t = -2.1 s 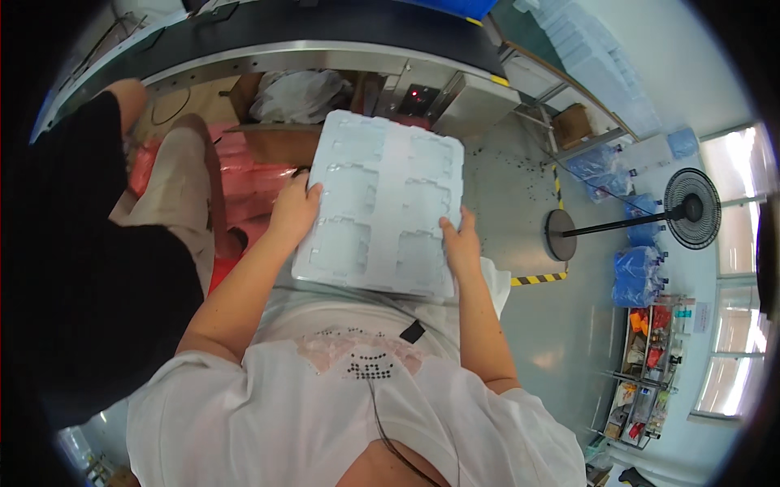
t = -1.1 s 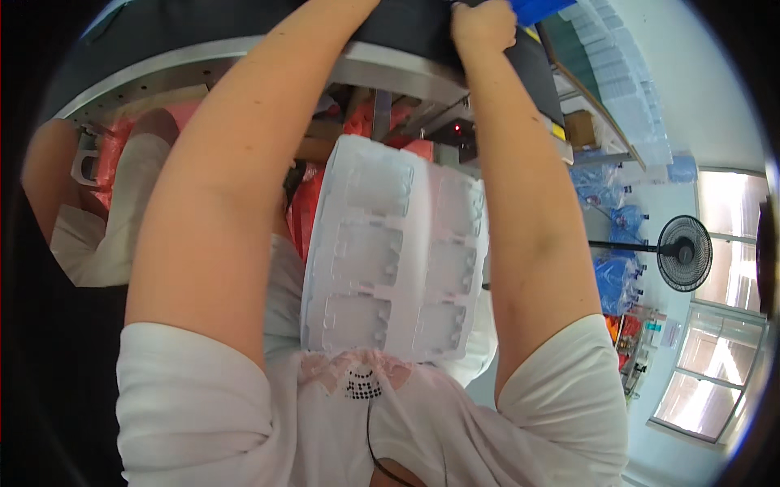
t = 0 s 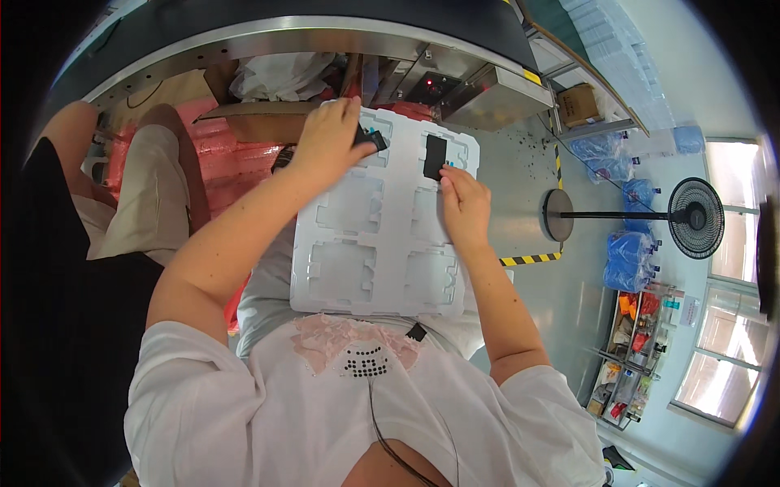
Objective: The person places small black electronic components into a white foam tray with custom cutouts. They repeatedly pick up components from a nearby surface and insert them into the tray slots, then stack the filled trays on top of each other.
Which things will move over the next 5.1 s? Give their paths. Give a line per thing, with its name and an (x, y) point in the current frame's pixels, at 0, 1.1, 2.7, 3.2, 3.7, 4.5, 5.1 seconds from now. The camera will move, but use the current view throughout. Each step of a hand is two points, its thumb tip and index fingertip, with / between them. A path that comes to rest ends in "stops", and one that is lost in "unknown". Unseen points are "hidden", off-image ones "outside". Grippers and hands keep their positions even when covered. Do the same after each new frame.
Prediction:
small black component: hidden outside (511, 190) (527, 207) (440, 187) stops
small black component: hidden outside hidden hidden (333, 224) stops
small black component: hidden outside outside outside outside (557, 186) (422, 275)
left hand: (365, 146)/(362, 104) (352, 138)/(371, 108) outside (537, 29)/(532, 15) (327, 213)/(314, 219) outside (541, 60)/(541, 44)
right hand: (446, 183)/(444, 174) (504, 14)/(514, 7) (527, 196)/(524, 190) (542, 214)/(540, 209) (573, 16)/(590, 28) (578, 188)/(555, 161) (433, 268)/(427, 252)

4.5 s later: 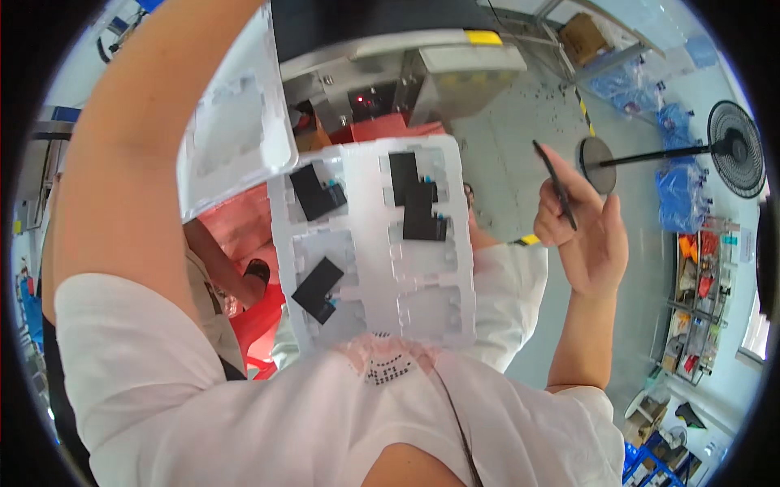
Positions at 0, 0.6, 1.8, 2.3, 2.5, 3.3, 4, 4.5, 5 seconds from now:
white six-slot tray: (232, 116) (232, 116) (529, 86) (583, 397) (573, 385) (575, 367) (572, 372) (568, 349) (567, 343)
small black component: (317, 192) (317, 192) (317, 192) (317, 192) (317, 192) (317, 192) (314, 174) (317, 192) (325, 185)
small black component: (318, 290) (318, 290) (327, 269) (337, 257) (339, 257) (328, 263) (327, 274) stops
small black component: (556, 185) (432, 307) stops
left hand: outside (368, 79)/(395, 22) (325, 284)/(332, 259) (346, 264)/(343, 240) (354, 261)/(353, 238) (336, 235)/(309, 209) (345, 186)/(335, 175) (321, 198)/(306, 180) (313, 195)/(317, 180)
right hand: (581, 192)/(545, 152) (433, 308)/(424, 291) (588, 176)/(608, 135) (656, 353)/(648, 331) (631, 356)/(621, 345) (620, 353)/(612, 339) (614, 353)/(608, 342) (606, 345)/(595, 330) (608, 339)/(601, 326)

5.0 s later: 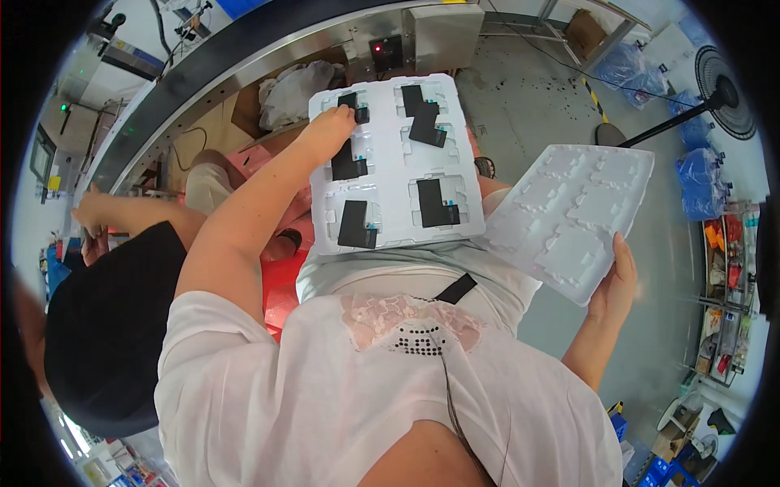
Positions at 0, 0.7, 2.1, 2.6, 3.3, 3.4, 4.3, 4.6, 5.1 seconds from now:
white six-slot tray: (569, 219) (577, 219) (575, 206) (412, 163) (365, 164) (357, 170) (403, 148) (408, 134) (403, 126)
stack of white trays: (394, 175) (394, 175) (394, 175) (394, 175) (394, 175) (394, 175) (405, 174) (400, 150) (398, 147)
small black component: (427, 127) (429, 135) (427, 151) hidden hidden hidden hidden hidden hidden
small black component: (357, 226) (357, 226) (356, 211) hidden hidden hidden hidden hidden hidden
left hand: (343, 128)/(348, 117) (419, 146)/(435, 113) (355, 232)/(364, 211) (324, 163)/(327, 162) (294, 181)/(291, 178) (292, 187)/(283, 178) (429, 209)/(458, 201) (425, 198)/(463, 193) (422, 201)/(466, 192)
right hand: (620, 235)/(612, 229) (624, 243)/(615, 233) (644, 216)/(627, 196) (334, 231)/(343, 182) (485, 184)/(468, 198) (505, 195)/(480, 195) (518, 202)/(503, 199) (482, 224)/(482, 207) (432, 199)/(426, 180)

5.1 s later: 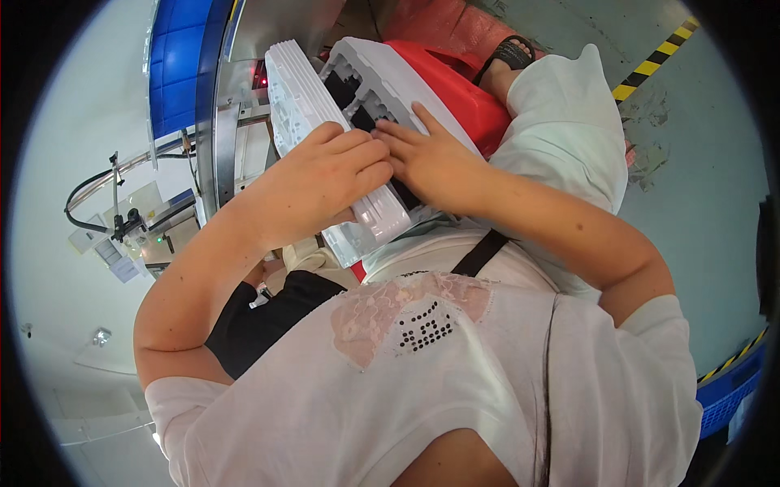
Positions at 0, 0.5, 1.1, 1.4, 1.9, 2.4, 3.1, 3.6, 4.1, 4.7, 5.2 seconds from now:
white six-slot tray: (301, 149) (345, 141) (349, 162) stops
stack of white trays: (335, 149) (379, 141) (376, 158) stops
small black component: (310, 157) (310, 157) (310, 157) (310, 157) (321, 159) (290, 130) (280, 163) (284, 175) stops
left hand: (343, 219)/(381, 177) (391, 189)/(425, 159) (374, 237)/(352, 216) (355, 254)/(348, 247) (389, 243)/(388, 234) (371, 228)/(372, 220) (427, 229)/(431, 234) (357, 221)/(362, 222) (399, 194)/(406, 197) (374, 187)/(388, 177) (394, 163)/(390, 166)
right hand: (402, 173)/(385, 155) (439, 75)/(441, 53) (476, 51)/(474, 65) (376, 49)/(390, 25) (321, 147)/(313, 124) (280, 103)/(282, 98) (334, 167)/(313, 140) (343, 96)/(345, 46) (372, 51)/(405, 7) (395, 6)/(434, 7) outside

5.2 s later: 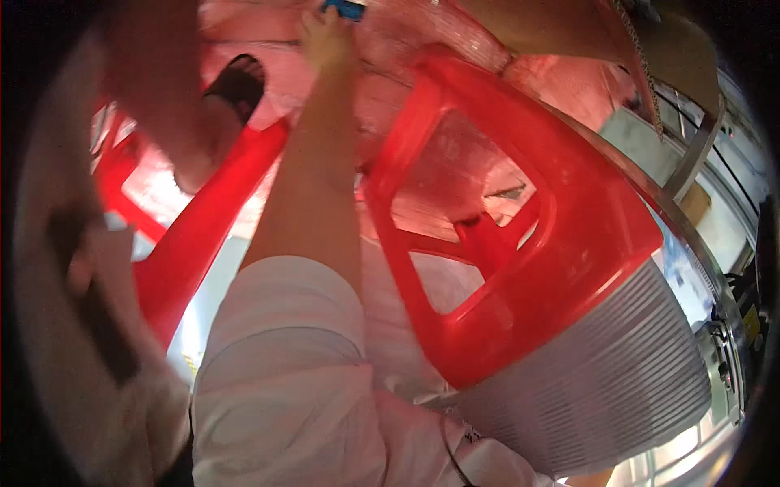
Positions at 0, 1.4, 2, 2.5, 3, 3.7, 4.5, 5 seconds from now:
small black and blue component: (345, 10) (542, 468) (542, 467) (544, 422) (552, 432) (548, 467) (531, 479) (531, 479)
left hand: (340, 17)/(326, 8) (581, 465)/(611, 453) (537, 450)/(567, 454) (546, 405)/(575, 392) (540, 408)/(550, 387) (541, 442)/(571, 439) outside/(313, 395) outside/(340, 463)
right hand: (662, 358)/(652, 339) (653, 317)/(630, 284) (587, 435)/(629, 438) (532, 425)/(563, 425) (496, 441)/(506, 446) (545, 450)/(558, 452) (501, 374)/(502, 361) (515, 417)/(526, 386)

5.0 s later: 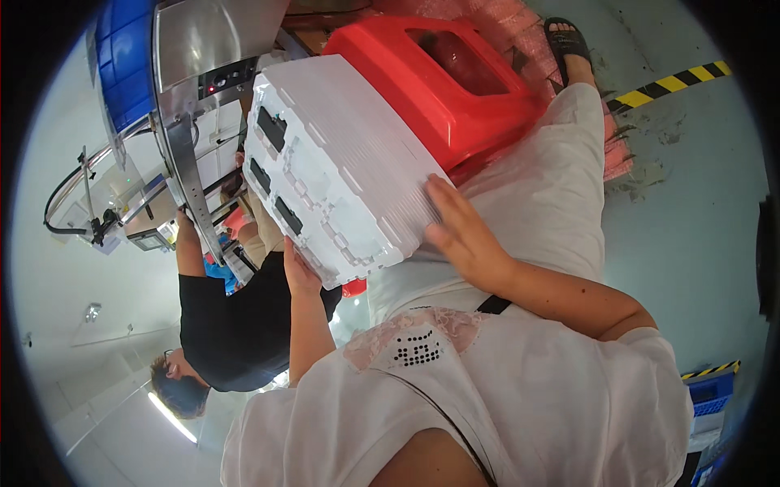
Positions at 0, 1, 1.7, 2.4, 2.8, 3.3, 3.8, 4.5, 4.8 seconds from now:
white six-slot tray: (311, 183) (311, 183) (311, 183) (311, 183) (311, 183) (293, 205) (297, 216) (313, 184) (313, 184)
stack of white trays: (347, 164) (347, 164) (347, 164) (347, 164) (353, 165) (333, 171) (325, 174) (350, 157) (350, 157)
left hand: (288, 237)/(303, 227) (421, 186)/(425, 163) (441, 180)/(430, 152) (426, 170)/(418, 151) (445, 178)/(431, 162) (413, 221)/(409, 182) (397, 232)/(402, 187) (393, 173)/(398, 139) (335, 234)/(300, 222)
right hand: (428, 231)/(430, 188) (505, 189)/(500, 177) (487, 201)/(481, 188) (463, 181)/(470, 167) (458, 177)/(455, 177) (463, 175)/(462, 168) (442, 226)/(428, 200) (530, 180)/(540, 147) (506, 147)/(502, 127)

